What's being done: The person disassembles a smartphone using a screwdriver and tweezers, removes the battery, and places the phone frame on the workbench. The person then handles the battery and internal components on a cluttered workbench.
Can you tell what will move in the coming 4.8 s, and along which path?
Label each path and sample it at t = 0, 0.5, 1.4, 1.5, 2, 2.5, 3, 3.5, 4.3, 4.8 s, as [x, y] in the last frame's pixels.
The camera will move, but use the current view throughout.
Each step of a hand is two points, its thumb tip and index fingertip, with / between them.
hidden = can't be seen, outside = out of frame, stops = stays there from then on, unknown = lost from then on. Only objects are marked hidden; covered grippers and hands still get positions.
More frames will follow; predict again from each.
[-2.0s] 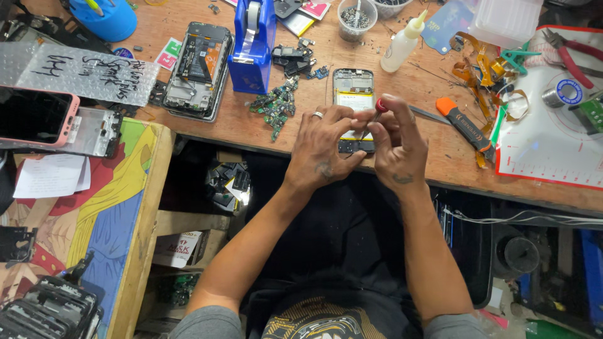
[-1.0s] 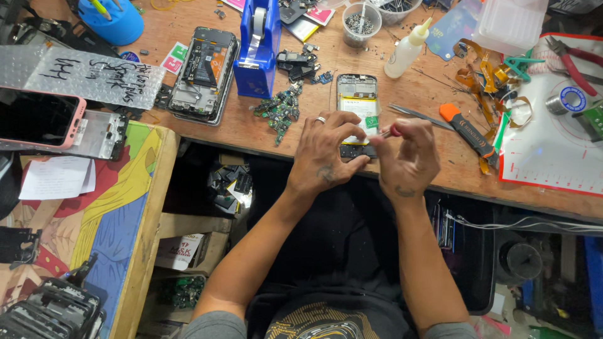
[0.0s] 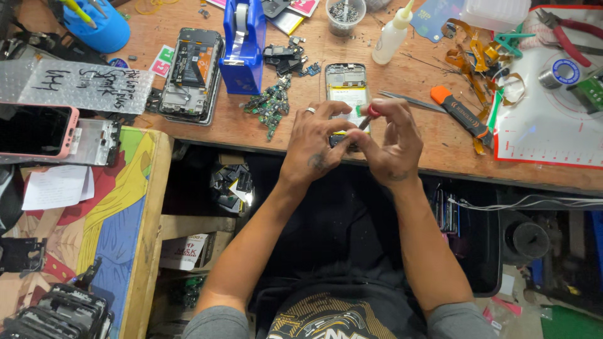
precision screwdriver with red cap: [365, 122] [387, 111] [427, 116] [426, 115] [390, 126] [381, 124] [375, 124] [363, 127] [362, 130] [370, 139]
left hand: [356, 139]/[355, 131] [357, 136]/[355, 131] [357, 15]/[364, 5] [352, 58]/[364, 49] [344, 121]/[363, 107] [345, 121]/[360, 106] stops
right hand: [361, 127]/[377, 101] [381, 114]/[414, 88] [425, 114]/[462, 90] [425, 114]/[463, 91] [388, 129]/[420, 106] [373, 129]/[401, 105] [367, 129]/[390, 104] [347, 135]/[368, 108] [358, 139]/[372, 114] [353, 141]/[372, 124]

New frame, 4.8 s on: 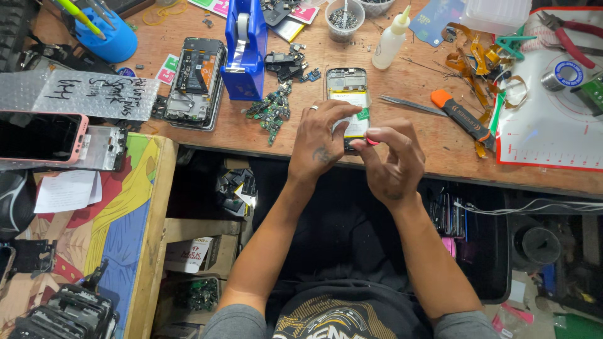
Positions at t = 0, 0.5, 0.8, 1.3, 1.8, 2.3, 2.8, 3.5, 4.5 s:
precision screwdriver with red cap: [369, 141] [363, 134] [371, 139] [379, 129] [386, 128] [415, 125] stops
left hand: [346, 125]/[359, 108] [347, 124]/[361, 108] [347, 124]/[362, 108] [342, 127]/[359, 118] [359, 155]/[357, 142] [359, 153]/[358, 149] [363, 149]/[361, 147] [352, 151]/[356, 137] [348, 151]/[355, 139]
right hand: [353, 144]/[371, 127] [359, 140]/[365, 125] [361, 141]/[372, 124] [371, 136]/[393, 111] [382, 132]/[412, 106] [416, 127]/[455, 107] stops

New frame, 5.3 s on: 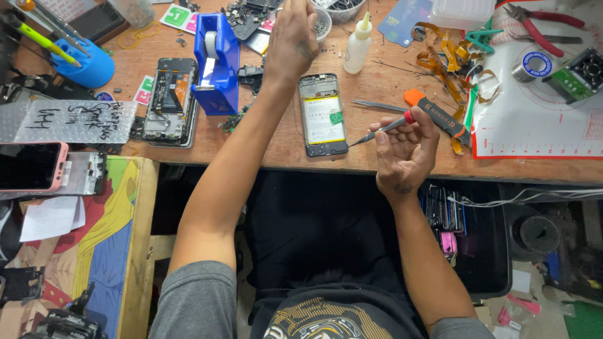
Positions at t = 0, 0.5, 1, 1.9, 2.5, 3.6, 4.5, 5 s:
precision screwdriver with red cap: [382, 130] [382, 129] [382, 131] [382, 130] [380, 127] [327, 137] [324, 144] [327, 137]
left hand: [314, 15]/[309, 11] [316, 52]/[325, 43] [313, 57]/[319, 52] [308, 9]/[298, 15] [317, 139]/[329, 128] [312, 164]/[325, 141] [316, 166]/[324, 139] [319, 165]/[325, 141]
right hand: [381, 134]/[415, 108] [381, 133]/[415, 107] [380, 135]/[414, 108] [380, 133]/[412, 106] [378, 132]/[415, 105] [324, 141]/[338, 113] [317, 149]/[326, 128] [325, 145]/[336, 119]

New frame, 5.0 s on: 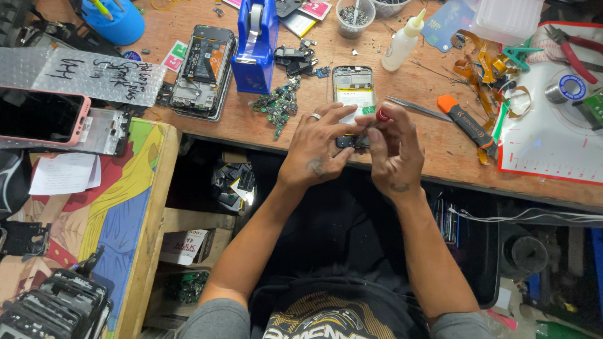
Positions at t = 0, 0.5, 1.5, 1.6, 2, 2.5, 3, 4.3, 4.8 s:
precision screwdriver with red cap: [371, 127] [374, 130] [387, 128] [387, 129] [394, 131] [395, 130] [393, 130] [374, 128] [389, 127]
left hand: [351, 155]/[362, 131] [349, 153]/[353, 128] [353, 150]/[351, 141] [353, 145]/[354, 141] [355, 145]/[351, 145] [346, 148]/[353, 138] [346, 148]/[352, 140] [349, 148]/[353, 135] [344, 150]/[352, 141]
right hand: [366, 136]/[385, 111] [358, 140]/[388, 111] [384, 131]/[418, 107] [386, 133]/[421, 109] [391, 135]/[427, 111] [388, 135]/[422, 112] [387, 135]/[421, 112] [370, 133]/[393, 110] [390, 130]/[421, 106]

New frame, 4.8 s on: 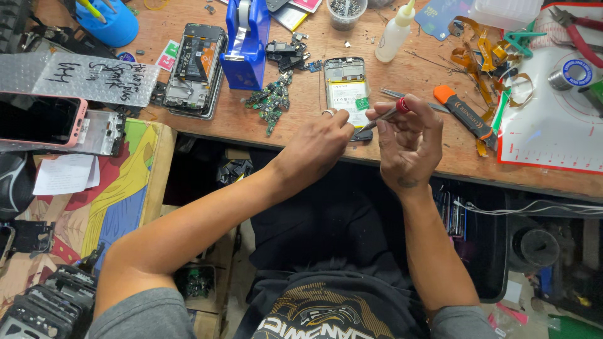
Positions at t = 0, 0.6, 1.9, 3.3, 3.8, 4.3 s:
precision screwdriver with red cap: [379, 120] [383, 121] [389, 117] [357, 117] [356, 114] [356, 123]
left hand: [337, 144]/[344, 135] [343, 142]/[346, 131] [345, 160]/[341, 152] [336, 145]/[334, 130] stops
right hand: [380, 122]/[409, 97] [383, 124]/[410, 102] [390, 120]/[424, 98] [353, 120]/[371, 94] [347, 126]/[368, 98] [344, 126]/[366, 103]

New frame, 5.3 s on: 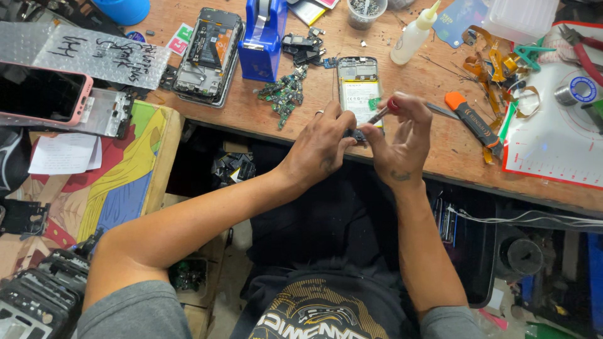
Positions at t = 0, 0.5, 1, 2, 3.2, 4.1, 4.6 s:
precision screwdriver with red cap: [377, 117] [384, 110] [401, 116] [418, 118] [383, 118] [368, 118] [367, 122]
left hand: [351, 143]/[351, 128] [351, 142]/[350, 127] [364, 138]/[364, 130] outside/[362, 4] [350, 118]/[356, 115] stops
right hand: [369, 123]/[399, 99] [373, 117]/[409, 90] [394, 120]/[435, 99] [405, 125]/[453, 102] [372, 125]/[405, 99] [363, 125]/[383, 97] [359, 129]/[383, 104]

